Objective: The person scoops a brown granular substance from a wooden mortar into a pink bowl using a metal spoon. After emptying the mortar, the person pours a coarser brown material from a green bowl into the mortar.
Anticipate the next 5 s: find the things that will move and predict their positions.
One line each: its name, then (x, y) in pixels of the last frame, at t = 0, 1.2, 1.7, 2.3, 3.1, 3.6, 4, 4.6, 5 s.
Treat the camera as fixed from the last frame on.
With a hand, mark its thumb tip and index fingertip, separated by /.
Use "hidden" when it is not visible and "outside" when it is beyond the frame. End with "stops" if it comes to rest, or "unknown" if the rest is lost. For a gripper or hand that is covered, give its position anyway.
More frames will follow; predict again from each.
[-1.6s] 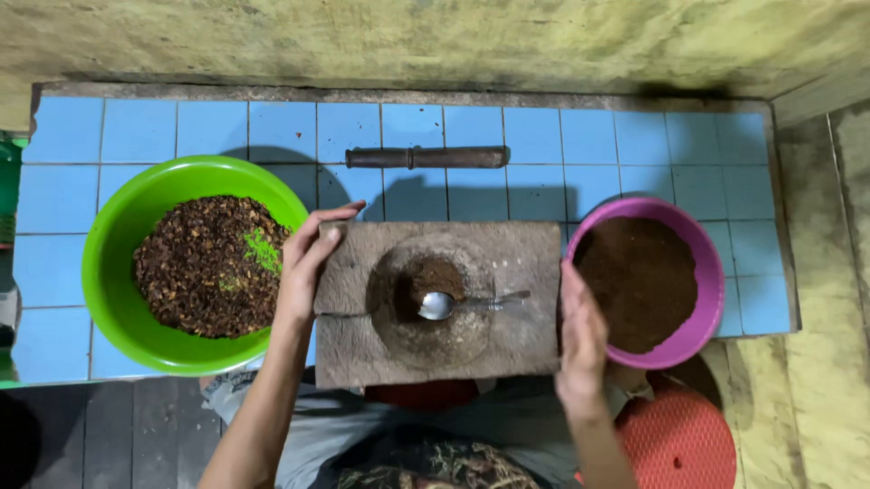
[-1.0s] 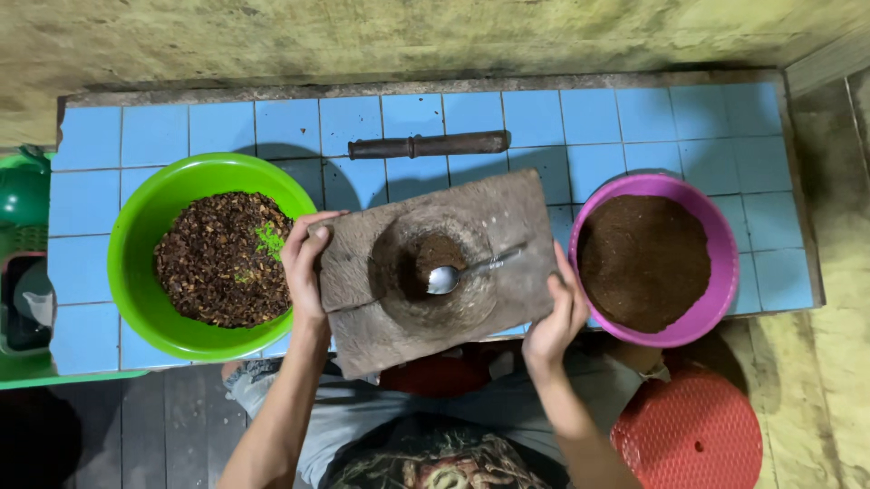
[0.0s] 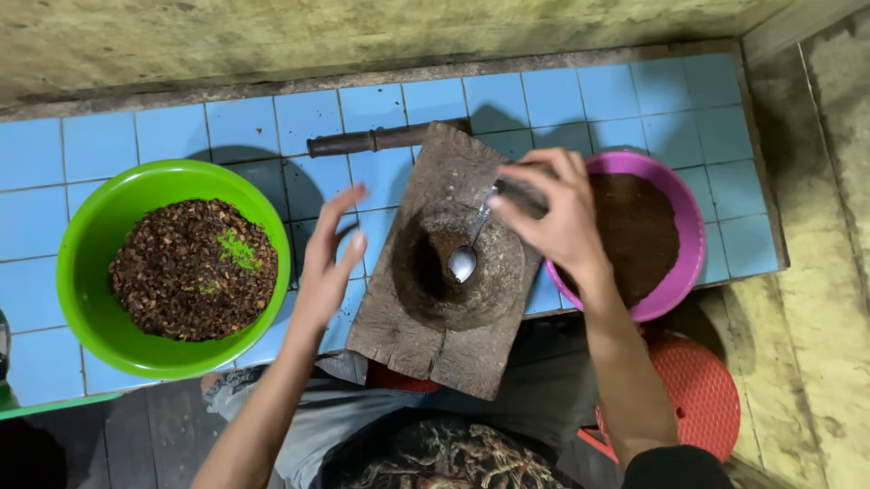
wooden mortar block: (455, 264) (454, 261) (472, 252) (500, 248) (522, 253) (544, 249) stops
metal spoon: (476, 232) (476, 232) (476, 232) (476, 232) (504, 216) (514, 257) (486, 290) (512, 253) (505, 256)
left hand: (367, 231)/(366, 189) (404, 176)/(398, 188) (419, 187)/(408, 145) (492, 166)/(474, 108) (515, 154)/(498, 79) (524, 151)/(522, 97) stops
right hand: (493, 202)/(502, 174) (520, 219)/(571, 176) (526, 205)/(562, 160) (545, 199)/(577, 154) (575, 207)/(566, 168) (574, 255)/(562, 250) (530, 314)/(523, 297) (575, 260)/(563, 247) (567, 266)/(556, 249)

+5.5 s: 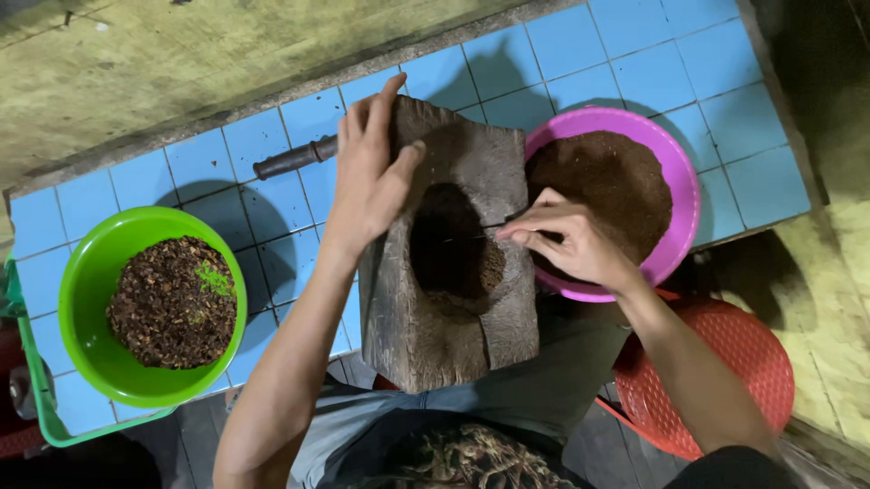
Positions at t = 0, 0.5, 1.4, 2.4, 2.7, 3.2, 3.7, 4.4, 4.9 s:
wooden mortar block: (451, 247) (466, 246) (473, 249) (464, 248) (469, 246) (471, 248) (465, 246) (462, 241) (458, 240)
metal spoon: (485, 236) (489, 249) (516, 279) (538, 249) (611, 233) (605, 214) (501, 260) (521, 242) (494, 260)
left hand: (419, 149)/(402, 76) (447, 140)/(445, 95) (452, 141)/(450, 96) (435, 141)/(434, 96) (435, 141)/(433, 94) (436, 141)/(434, 95) (429, 139)/(427, 94) stops
right hand: (511, 245)/(498, 234) (519, 257)/(502, 241) (537, 269)/(521, 269) (583, 233)/(564, 234) (677, 228)/(658, 229) (654, 251)/(645, 236) (538, 276)/(529, 262) (548, 246)/(540, 232) (484, 304)/(467, 282)

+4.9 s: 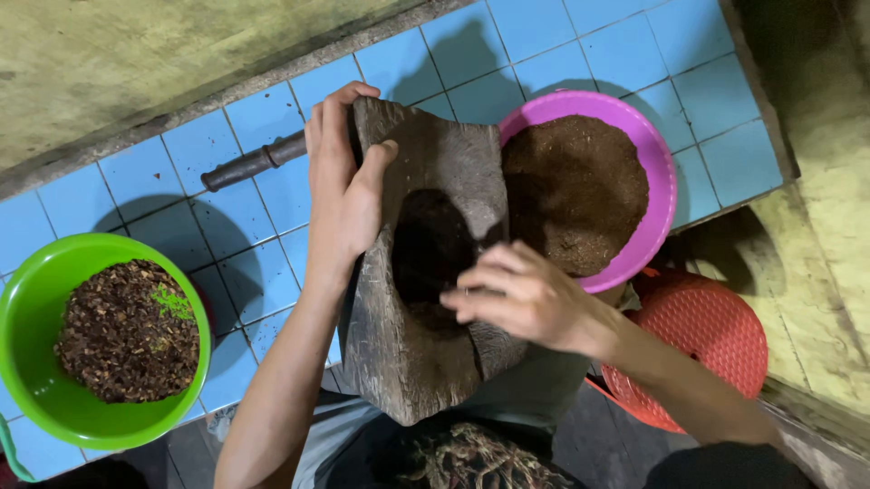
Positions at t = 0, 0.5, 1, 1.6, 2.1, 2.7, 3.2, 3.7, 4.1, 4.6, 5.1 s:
wooden mortar block: (430, 258) (428, 259) (425, 260) (438, 260) (438, 259) (441, 260) (443, 259) (444, 259) (447, 258) (441, 259) (426, 260)
metal spoon: (473, 259) (443, 281) (470, 285) (470, 263) (464, 236) (506, 264) (485, 279) (496, 266) (598, 224) (549, 239) (470, 270)
left hand: (385, 151)/(377, 101) (386, 151)/(372, 95) (380, 151)/(368, 97) (391, 151)/(378, 95) (395, 154)/(386, 81) (394, 154)/(398, 96) (399, 151)/(401, 94) (395, 152)/(397, 95) (402, 152)/(404, 96) (390, 153)/(389, 99) (365, 155)/(365, 102)
right hand: (464, 315)/(444, 297) (469, 314)/(452, 297) (503, 292)/(491, 287) (504, 276)/(491, 268) (499, 249)/(488, 243) (536, 287)/(535, 279) (510, 264)/(495, 274) (546, 244)/(524, 254) (677, 217)/(651, 218) (618, 264)/(592, 254) (495, 284)/(490, 267)

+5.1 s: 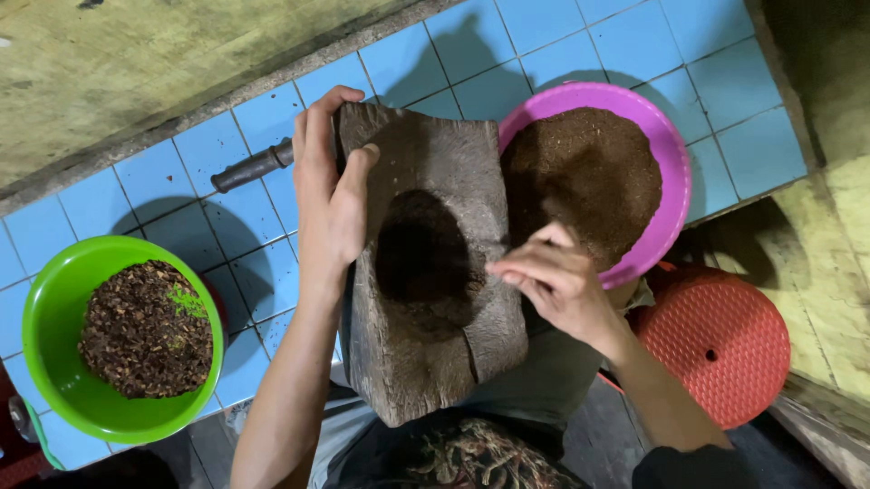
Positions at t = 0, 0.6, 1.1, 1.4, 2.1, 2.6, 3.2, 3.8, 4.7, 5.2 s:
metal spoon: (476, 269) (458, 261) (440, 311) (442, 288) (470, 297) (427, 284) (438, 257) (448, 257) (426, 272) (448, 250)
left hand: (365, 156)/(364, 103) (358, 160)/(356, 106) (354, 159)/(350, 106) (352, 158)/(349, 107) (353, 160)/(349, 109) (355, 161)/(352, 106) (349, 158)/(347, 103) (346, 161)/(341, 107) (352, 160)/(349, 105) (355, 163)/(352, 107)
right hand: (502, 283)/(495, 266) (482, 273)/(475, 263) (467, 314)/(465, 322) (472, 301)/(468, 307) (486, 301)/(493, 308) (448, 291)/(447, 294) (470, 256)/(467, 255) (472, 242)/(467, 248) (451, 277)/(445, 278) (477, 247)/(471, 244)

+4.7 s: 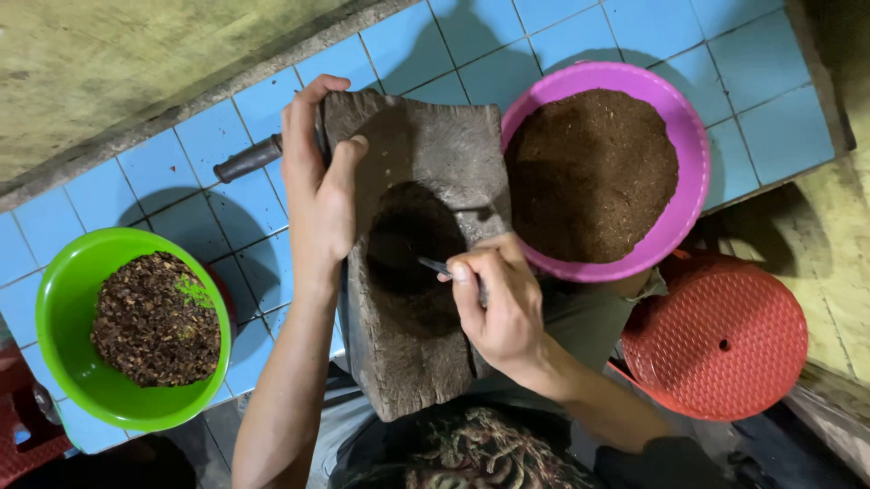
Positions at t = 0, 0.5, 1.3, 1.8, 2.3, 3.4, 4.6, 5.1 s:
metal spoon: (432, 265) (455, 240) (532, 277) (509, 240) (502, 231) (443, 238) (488, 237) (489, 272)
left hand: (354, 150)/(349, 91) (357, 152)/(353, 93) (360, 151)/(359, 91) (361, 149)/(358, 91) (364, 150)/(361, 92) (371, 147)/(366, 87) stops
right hand: (458, 270)/(452, 270) (486, 237)/(479, 234) (604, 273)/(580, 271) (556, 215)/(540, 218) (548, 211)/(529, 216) (464, 252)/(454, 237) (513, 251)/(512, 237) (519, 250)/(505, 265)

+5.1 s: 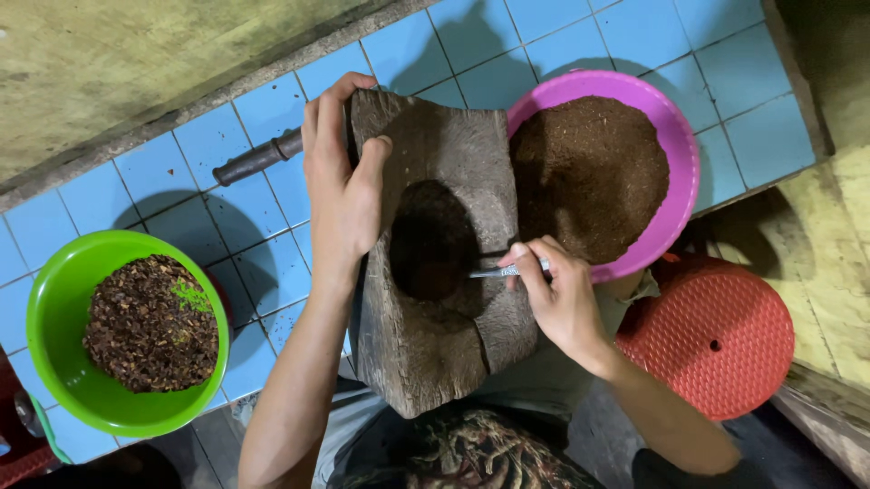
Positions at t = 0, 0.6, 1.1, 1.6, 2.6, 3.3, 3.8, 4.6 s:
metal spoon: (487, 273) (529, 247) (619, 179) (494, 231) (492, 260) (589, 199) (465, 251) (463, 245)
right hand: (516, 251)/(503, 267) (591, 215)/(564, 234) (659, 214)/(651, 193) (522, 256)/(523, 239) (539, 230)/(517, 246) (661, 247)/(633, 228) (497, 262)/(489, 250) (487, 263)/(479, 242)

